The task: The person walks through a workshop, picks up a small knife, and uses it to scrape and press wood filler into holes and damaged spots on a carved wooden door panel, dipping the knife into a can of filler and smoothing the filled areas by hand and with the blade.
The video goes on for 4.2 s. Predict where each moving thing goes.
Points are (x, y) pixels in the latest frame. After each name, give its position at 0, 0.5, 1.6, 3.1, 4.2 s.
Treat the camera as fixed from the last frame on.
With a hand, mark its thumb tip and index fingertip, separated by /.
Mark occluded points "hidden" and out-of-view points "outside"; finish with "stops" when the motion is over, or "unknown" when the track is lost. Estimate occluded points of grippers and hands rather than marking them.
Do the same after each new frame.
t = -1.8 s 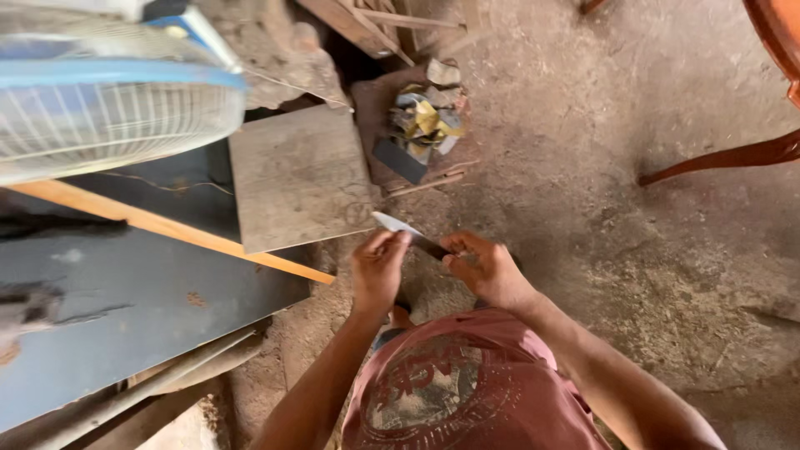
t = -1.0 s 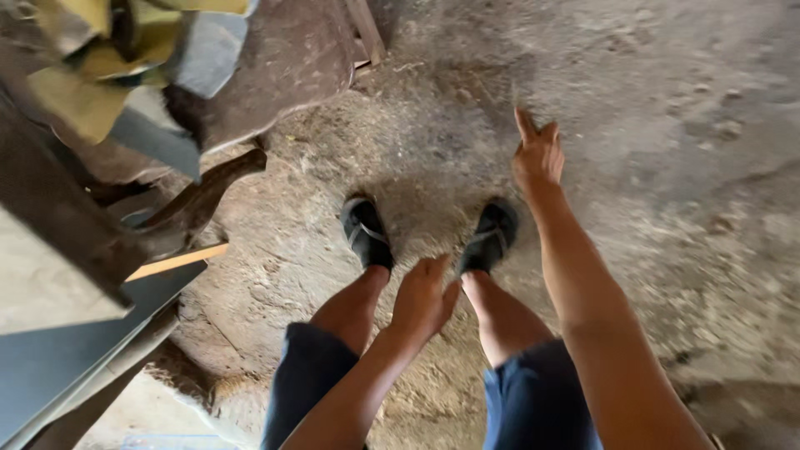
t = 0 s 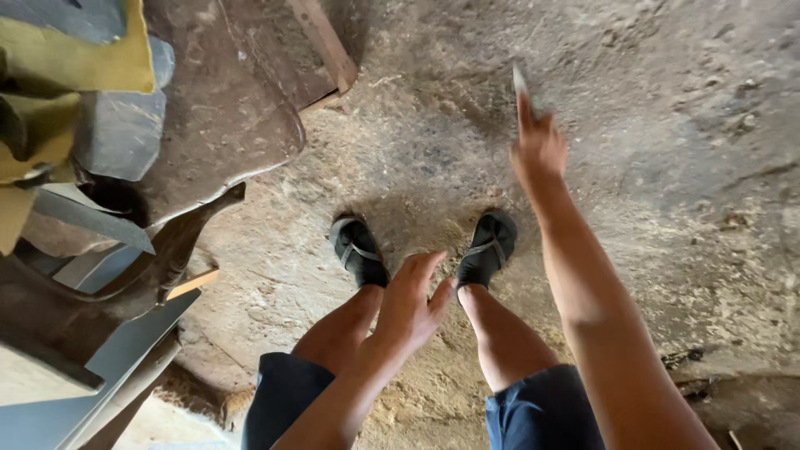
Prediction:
small knife with dark handle: (524, 100) (593, 263) hidden hidden hidden
left hand: (453, 278)/(441, 250) (452, 310)/(441, 282) unknown
right hand: (531, 131)/(522, 80) (599, 271)/(599, 236) unknown

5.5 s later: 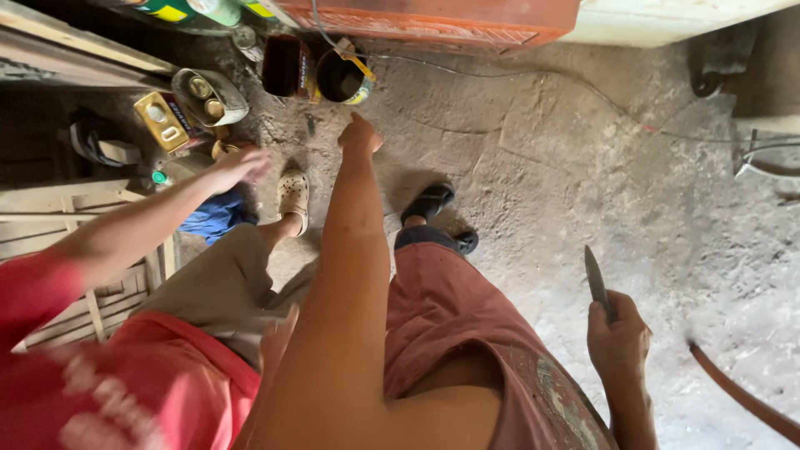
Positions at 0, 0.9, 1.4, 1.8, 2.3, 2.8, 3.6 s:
small knife with dark handle: (599, 290) (591, 280) (633, 295) (688, 338) outside outside outside
left hand: (378, 136)/(345, 101) (419, 157)/(383, 130) (454, 200)/(431, 182) (577, 253)/(563, 249) (771, 292)/(757, 287) outside outside
right hand: (597, 305)/(604, 295) (589, 291)/(595, 281) (633, 311)/(638, 298) (684, 352)/(682, 342) outside outside outside

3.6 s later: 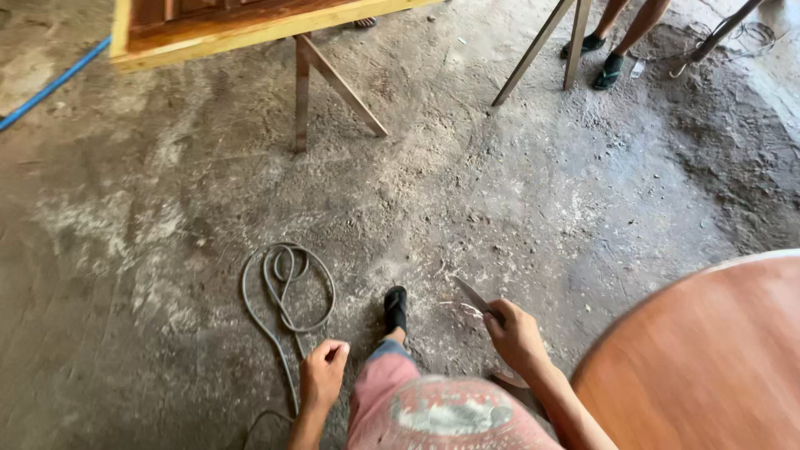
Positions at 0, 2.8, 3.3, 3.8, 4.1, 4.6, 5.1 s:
small knife with dark handle: (484, 306) outside outside outside outside outside outside
right hand: (488, 316)/(490, 308) outside outside outside outside outside outside

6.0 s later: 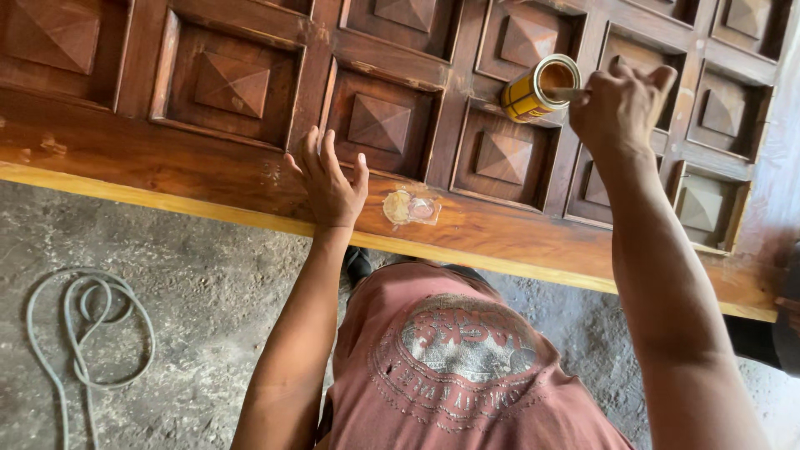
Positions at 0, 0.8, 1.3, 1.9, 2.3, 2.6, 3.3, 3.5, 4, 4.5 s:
small knife with dark handle: (578, 95) (564, 175) (472, 253) (468, 249) (468, 252) (471, 247) (479, 237) (475, 236) (484, 245) (563, 247)
left hand: (360, 154)/(329, 129) (357, 159)/(328, 133) (356, 162)/(329, 136) (354, 161)/(325, 134) (356, 162)/(329, 135) (359, 162)/(332, 135) (366, 164)/(341, 136) stops
right hand: (591, 90)/(595, 96) (573, 184)/(568, 188) (480, 263)/(475, 250) (477, 263)/(470, 247) (478, 262)/(471, 248) (481, 258)/(472, 246) (487, 252)/(480, 241) (485, 249)/(478, 235) (502, 255)/(496, 242) (562, 258)/(562, 247)

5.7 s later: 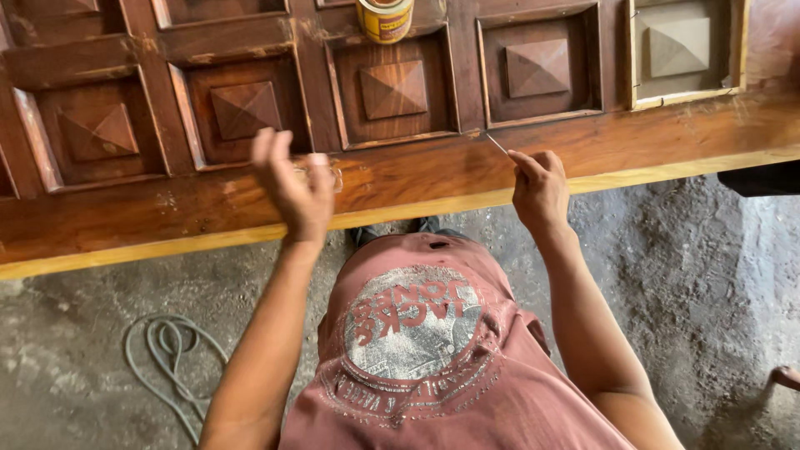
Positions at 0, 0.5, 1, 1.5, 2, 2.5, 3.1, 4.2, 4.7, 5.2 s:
small knife with dark handle: (506, 151) (491, 154) (539, 163) (532, 138) (515, 149) (590, 137) (575, 139) (608, 189) (606, 179) (570, 200)
left hand: (317, 157)/(286, 135) (420, 151)/(394, 117) (422, 153)/(394, 119) (420, 152)/(393, 119) (421, 150)/(393, 117) (420, 150)/(394, 116) stops
right hand: (516, 167)/(507, 154) (505, 165)/(494, 155) (558, 168)/(550, 157) (545, 143)/(532, 133) (530, 156)/(516, 152) (599, 156)/(595, 137) (587, 150)/(583, 136) (612, 208)/(608, 193) (626, 188)/(607, 177) (583, 216)/(583, 196)

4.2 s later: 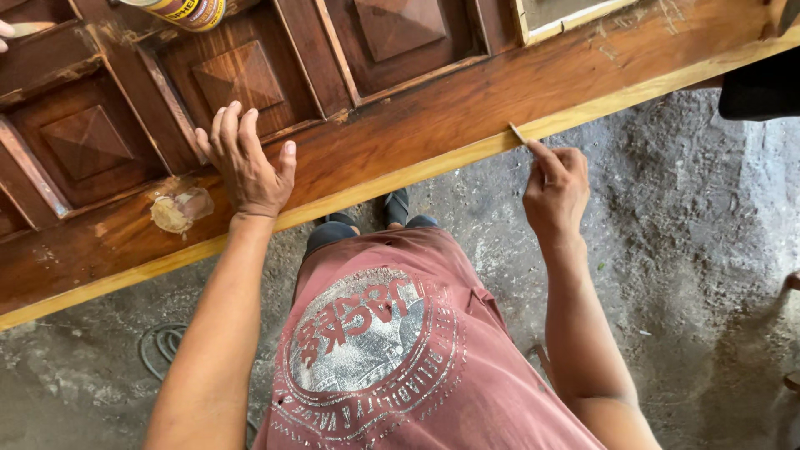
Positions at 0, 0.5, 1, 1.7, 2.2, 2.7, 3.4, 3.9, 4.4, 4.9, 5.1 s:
small knife with dark handle: (526, 143) (525, 130) (485, 164) (487, 180) (456, 154) (275, 66) (357, 113) (460, 195) (437, 192) (439, 193) (424, 192)
small yellow can of wood filler: (185, 10) (185, 10) (185, 10) (185, 10) outside (241, 53) (295, 76) outside (279, 22) stops
left hand: (292, 142)/(252, 110) (290, 142)/(251, 110) (290, 142)/(250, 109) (218, 74)/(131, 39) (238, 2)/outside (280, 82)/(178, 16) (324, 105)/(252, 28) (333, 21)/outside (304, 113)/(255, 64) (322, 145)/(295, 104) (324, 141)/(294, 97)
right hand: (533, 164)/(526, 148) (549, 136)/(524, 128) (502, 180)/(496, 158) (485, 195)/(483, 177) (466, 178)/(455, 153) (297, 76)/(279, 48) (376, 120)/(364, 112) (466, 206)/(465, 192) (445, 209)/(439, 194) (445, 211)/(442, 194) (426, 218)/(424, 198)

